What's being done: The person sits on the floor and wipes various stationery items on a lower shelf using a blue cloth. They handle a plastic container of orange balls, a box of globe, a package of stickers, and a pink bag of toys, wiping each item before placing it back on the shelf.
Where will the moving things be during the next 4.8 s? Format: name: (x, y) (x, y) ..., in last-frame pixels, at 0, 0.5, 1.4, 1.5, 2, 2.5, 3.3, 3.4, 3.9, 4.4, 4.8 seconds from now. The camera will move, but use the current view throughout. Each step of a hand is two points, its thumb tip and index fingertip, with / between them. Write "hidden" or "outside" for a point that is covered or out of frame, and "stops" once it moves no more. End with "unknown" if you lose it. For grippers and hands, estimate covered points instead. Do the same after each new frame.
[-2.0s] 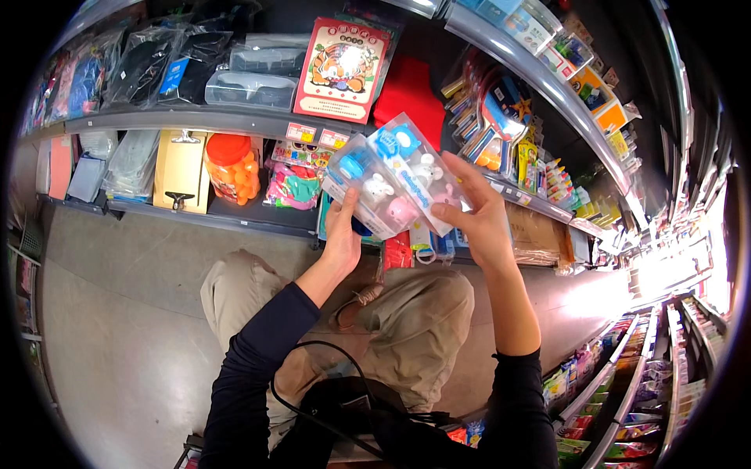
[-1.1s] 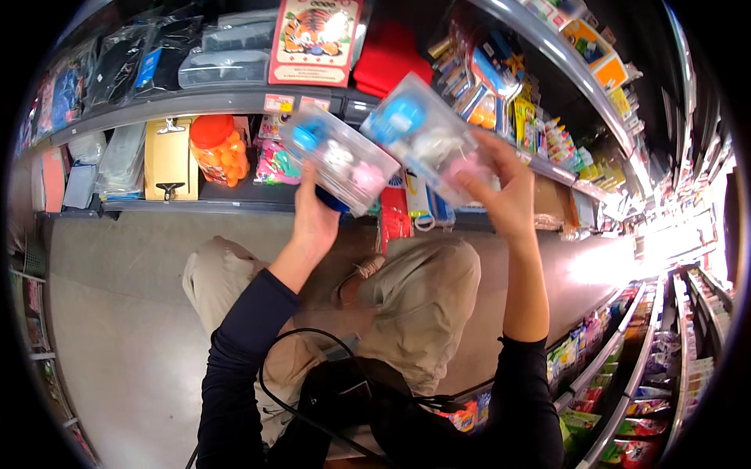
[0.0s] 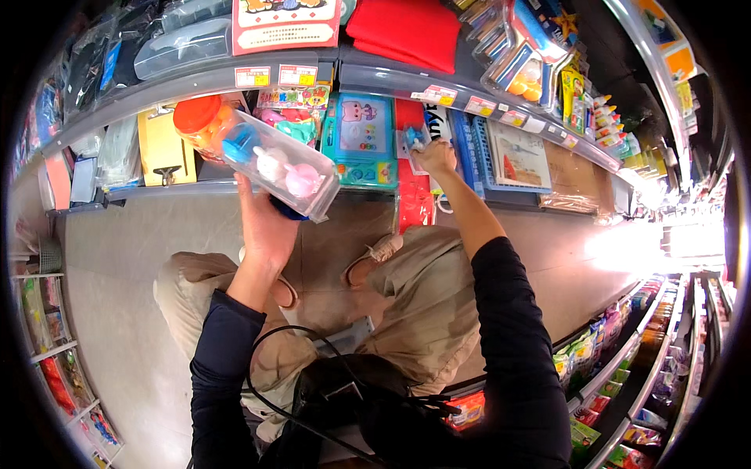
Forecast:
clear box of blue, white and pink figures: (417, 145) (413, 138) (408, 116) stops
clear box of blue, white and pink figures: (272, 164) (334, 172) (399, 190) (402, 188) (421, 173) (415, 146) stops
clear box of pink and white figures: hidden hidden (360, 215) (360, 215) (350, 192) (346, 190) (397, 191) (400, 200) (391, 202) (419, 193) (420, 183)
blue cloth: (289, 209) (323, 213) hidden hidden hidden (330, 219) (343, 206) (343, 216) (387, 248) (378, 226) (373, 203)
left hand: (233, 172)/(283, 157) (299, 172)/(325, 161) (357, 199)/(355, 195) (356, 197)/(353, 194) (334, 173)/(339, 180) (329, 175)/(337, 180) (319, 159)/(358, 171) (339, 162)/(364, 175) (386, 206)/(405, 220) (390, 212)/(391, 214) (399, 204)/(379, 232)
right hand: (410, 151)/(440, 143) (396, 135)/(405, 143) (409, 216)/(399, 189) (412, 207)/(402, 189) (409, 189)/(435, 182) (408, 161)/(435, 147) (424, 220)/(416, 167) (432, 222)/(419, 173) (429, 180)/(422, 178) (418, 210)/(434, 214) (410, 200)/(431, 204)

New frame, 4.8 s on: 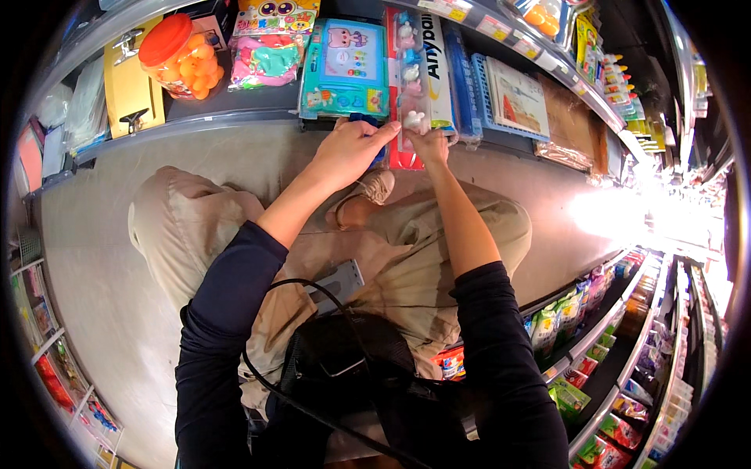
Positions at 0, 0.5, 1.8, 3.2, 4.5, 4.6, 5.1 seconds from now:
clear box of pink and white figures: (414, 113) (411, 100) (436, 56) (418, 44) stops
blue cloth: (365, 123) (352, 116) (355, 109) (322, 76) (306, 45) (305, 45) (379, 112)
orange-lidded jar of orange balls: (181, 57) (181, 57) (181, 57) (181, 57) (187, 61) (184, 63) (193, 270)
left hand: (398, 124)/(371, 159) (377, 129)/(371, 130) (385, 115)/(368, 123) (333, 105)/(327, 59) (199, 63)/(168, 29) (197, 66)/(165, 29) (270, 329)/(97, 31)
right hand: (402, 131)/(424, 138) (403, 115)/(434, 117) (428, 72)/(455, 66) (343, 55)/(327, 59) (311, 13)/(316, 23) (308, 14)/(313, 23) (397, 75)/(350, 60)

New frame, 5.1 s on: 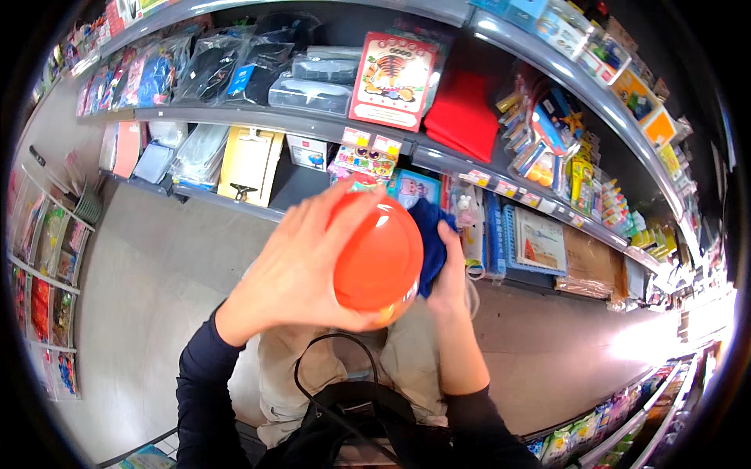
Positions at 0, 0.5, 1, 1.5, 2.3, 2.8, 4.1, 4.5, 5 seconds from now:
blue cloth: (431, 240) (483, 297) (432, 249) (406, 275) (437, 193) (359, 266) (502, 254) (417, 247) (480, 255)
orange-lidded jar of orange balls: (373, 258) (395, 285) (398, 288) (387, 285) (383, 264) (371, 272) (387, 250) (382, 222) (382, 219)
left hand: (372, 306)/(379, 187) (386, 349)/(345, 216) (405, 347)/(366, 238) (415, 335)/(375, 225) (378, 273)/(355, 182) (353, 246)/(347, 201) (316, 202)/(356, 192) (314, 212)/(352, 200) (305, 202)/(341, 190)
right hand: (441, 223)/(421, 212) (474, 308)/(494, 268) (423, 260)/(427, 232) (399, 292)/(394, 270) (439, 189)/(434, 178) (364, 280)/(360, 254) (493, 261)/(511, 228) (396, 277)/(397, 243) (494, 251)/(492, 227)

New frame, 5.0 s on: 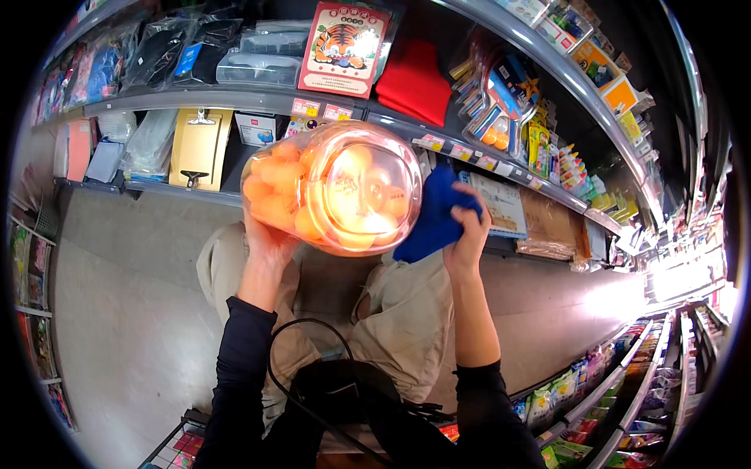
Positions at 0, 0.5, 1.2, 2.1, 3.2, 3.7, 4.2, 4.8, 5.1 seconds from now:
blue cloth: (438, 216) (396, 236) (402, 186) (322, 224) (288, 196) (307, 147) (309, 116) (281, 214) (221, 174)
orange-lidded jar of orange balls: (333, 188) (357, 173) (350, 203) (345, 174) (147, 191) (170, 240) stops
green and grey Agnite box: hidden hidden hidden hidden hidden (264, 95) (277, 85) (217, 202) (218, 205)
left hand: (253, 177)/(289, 162) (272, 197)/(257, 163) (335, 252)/(278, 181) (269, 204)/(299, 196) (124, 214)/(97, 206) (175, 252)/(152, 221) (188, 224)/(170, 202) (204, 200)/(207, 197) (224, 210)/(218, 208)
right hand: (452, 211)/(447, 187) (436, 176)/(414, 167) (392, 210)/(394, 182) (298, 261)/(285, 239) (281, 177)/(275, 174) (295, 116)/(294, 127) (310, 89)/(300, 96) (269, 206)/(270, 198) (219, 172)/(222, 166)

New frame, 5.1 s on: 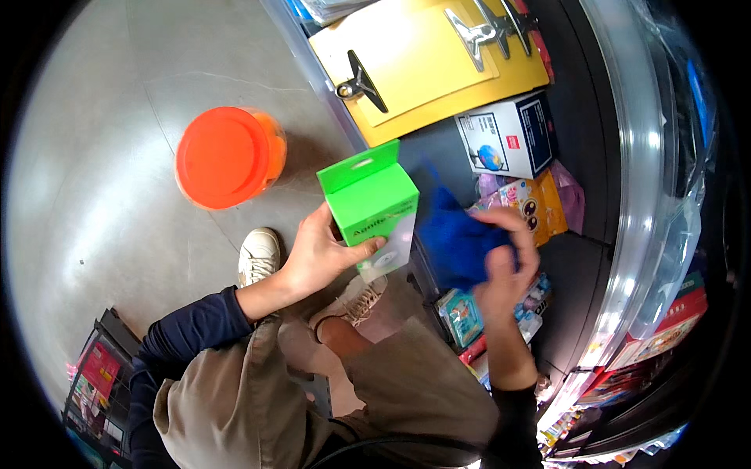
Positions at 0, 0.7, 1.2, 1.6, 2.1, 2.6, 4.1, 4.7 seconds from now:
blue cloth: (460, 243) (391, 259) (510, 184) (486, 202) (471, 225) (485, 267) (387, 290) (471, 302)
green and grey Agnite box: (373, 215) (322, 209) (231, 140) stops
white and navy globe box: (505, 137) (505, 137) (511, 135) (515, 139) (513, 153) (484, 184) (453, 244) (441, 246)
left hand: (378, 242)/(366, 210) (326, 232)/(324, 198) (200, 102)/(167, 76) (216, 153)/(175, 98) (505, 161)/(483, 122) (481, 218)/(482, 156) (455, 218)/(455, 171) (461, 215)/(433, 166)
right hand: (468, 249)/(471, 222) (386, 261)/(396, 247) (519, 165)/(543, 142) (506, 175)/(525, 160) (488, 208)/(505, 195) (503, 236)/(496, 244) (383, 298)/(382, 275) (460, 293)/(471, 283)

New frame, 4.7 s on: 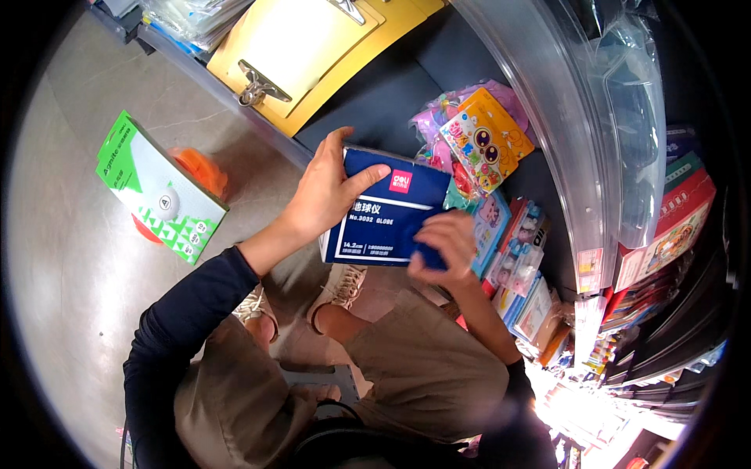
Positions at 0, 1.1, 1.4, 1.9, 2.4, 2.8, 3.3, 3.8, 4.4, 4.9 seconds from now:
blue cloth: (432, 254) (377, 200) (430, 142) (397, 204) (373, 133) (394, 166) (422, 174) (451, 200) (416, 149) (402, 201)
white and navy globe box: (385, 206) (378, 160) (381, 154) (377, 163) (380, 163) (365, 173) (355, 201) (360, 213) (356, 174) (372, 171)
left hand: (383, 170)/(346, 133) (345, 233)/(351, 169) (355, 221)/(359, 160) (351, 215)/(329, 148) (357, 212)/(338, 151) (344, 227)/(322, 167) (341, 248)/(312, 182) (349, 267)/(304, 179) (345, 246)/(355, 206) (347, 233)/(311, 169)
right hand: (418, 248)/(423, 234) (361, 240)/(355, 213) (423, 147)/(431, 125) (391, 212)/(396, 191) (340, 158)/(338, 134) (376, 202)/(364, 181) (422, 168)/(423, 150) (469, 205)/(447, 171) (411, 144)/(418, 120) (400, 233)/(383, 216)

